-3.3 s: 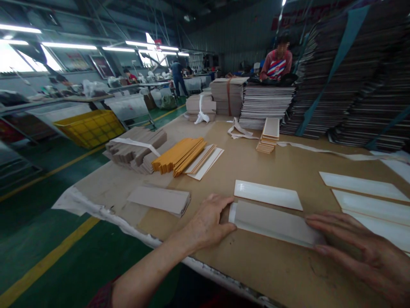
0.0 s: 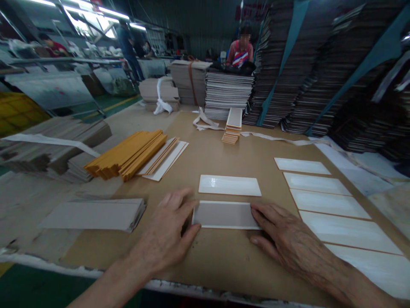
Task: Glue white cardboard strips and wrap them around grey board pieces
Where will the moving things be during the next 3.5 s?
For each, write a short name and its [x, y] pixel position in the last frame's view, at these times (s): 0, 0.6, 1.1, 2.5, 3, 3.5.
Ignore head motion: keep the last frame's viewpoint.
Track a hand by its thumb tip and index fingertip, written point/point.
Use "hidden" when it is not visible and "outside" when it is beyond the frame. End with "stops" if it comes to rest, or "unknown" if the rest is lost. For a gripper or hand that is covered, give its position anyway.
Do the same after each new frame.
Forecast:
grey board piece: [225, 215] [231, 217] [225, 251] [248, 118] [230, 112] [234, 117]
white cardboard strip: [225, 215] [231, 217] [225, 252] [248, 120] [230, 113] [234, 118]
left hand: [196, 221]/[202, 205] [213, 236]/[220, 221] [210, 257]/[214, 225] [188, 216]/[197, 194] unknown
right hand: [255, 235]/[251, 213] [260, 237]/[251, 212] [257, 305]/[243, 265] [264, 132]/[259, 127] [232, 129]/[237, 125] [242, 163]/[230, 160]

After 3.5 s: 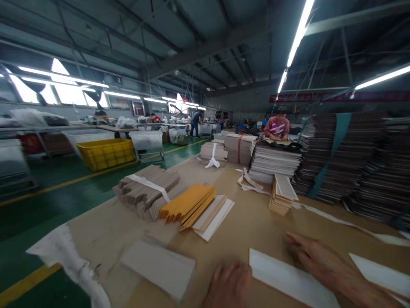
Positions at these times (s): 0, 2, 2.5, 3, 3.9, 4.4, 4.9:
grey board piece: [159, 267] [161, 266] [164, 269] outside outside outside outside
white cardboard strip: [291, 281] [291, 281] outside outside outside outside outside
left hand: outside/[252, 271] [169, 303]/[177, 261] [177, 298]/[185, 261] outside outside/[256, 292] outside/[257, 294] outside/[261, 303]

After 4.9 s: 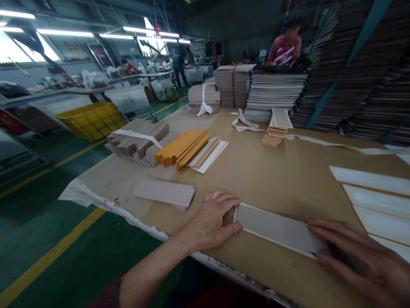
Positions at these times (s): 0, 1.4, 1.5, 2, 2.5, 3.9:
left hand: [243, 228]/[245, 205] [238, 219]/[244, 209] [238, 219]/[243, 209] [237, 219]/[243, 210] [238, 221]/[245, 212] [232, 214]/[241, 208]
right hand: [321, 253]/[309, 229] [320, 251]/[303, 230] [321, 251]/[302, 229] [321, 255]/[302, 231] [310, 254]/[301, 235] [314, 259]/[303, 231]

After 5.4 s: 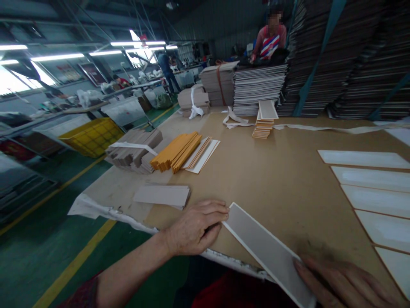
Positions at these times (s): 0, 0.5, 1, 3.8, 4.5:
grey board piece: [266, 251] [263, 247] [260, 244] [266, 108] [266, 108]
white cardboard strip: [266, 252] [263, 248] [260, 244] [266, 109] [266, 109]
white cardboard strip: [397, 274] [397, 274] [397, 274] [397, 274] outside
left hand: [219, 228]/[235, 223] [230, 244]/[227, 244] [275, 249]/[281, 241] unknown

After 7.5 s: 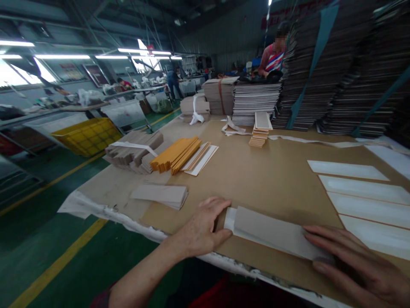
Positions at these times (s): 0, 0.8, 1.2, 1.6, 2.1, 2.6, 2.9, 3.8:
grey board piece: [281, 234] [267, 233] [266, 233] [260, 233] [257, 235] [256, 235] [260, 233] [261, 231]
white cardboard strip: [266, 234] [263, 232] [262, 232] [259, 229] [259, 230] [259, 229] [264, 230] [267, 231]
left hand: [230, 234]/[232, 204] [231, 231]/[235, 209] [232, 231]/[236, 214] [230, 228]/[236, 213] [229, 227]/[235, 213] [229, 227]/[236, 216] [236, 236]/[244, 220] [243, 251]/[250, 232]
right hand: [316, 265]/[303, 237] [300, 252]/[288, 230] [298, 252]/[287, 231] [298, 249]/[285, 229] [299, 248]/[284, 230] [297, 252]/[285, 234] [290, 265]/[283, 237] [305, 267]/[290, 234]

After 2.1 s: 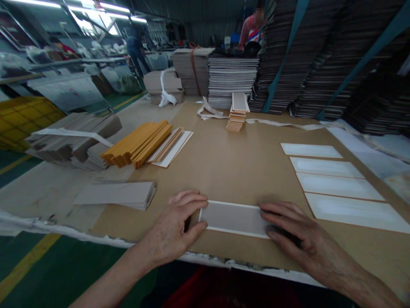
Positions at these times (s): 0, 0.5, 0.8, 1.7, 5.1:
grey board piece: [234, 219] [235, 218] [239, 219] [243, 219] [234, 247]
white cardboard strip: [234, 220] [235, 219] [239, 220] [242, 220] [235, 249]
left hand: [203, 222]/[210, 206] [203, 223]/[211, 209] [211, 231]/[219, 213] [218, 245]/[225, 225] [231, 266]/[242, 240]
right hand: [272, 232]/[258, 216] [270, 236]/[259, 220] [263, 249]/[257, 223] [276, 249]/[264, 219] [258, 273]/[254, 239]

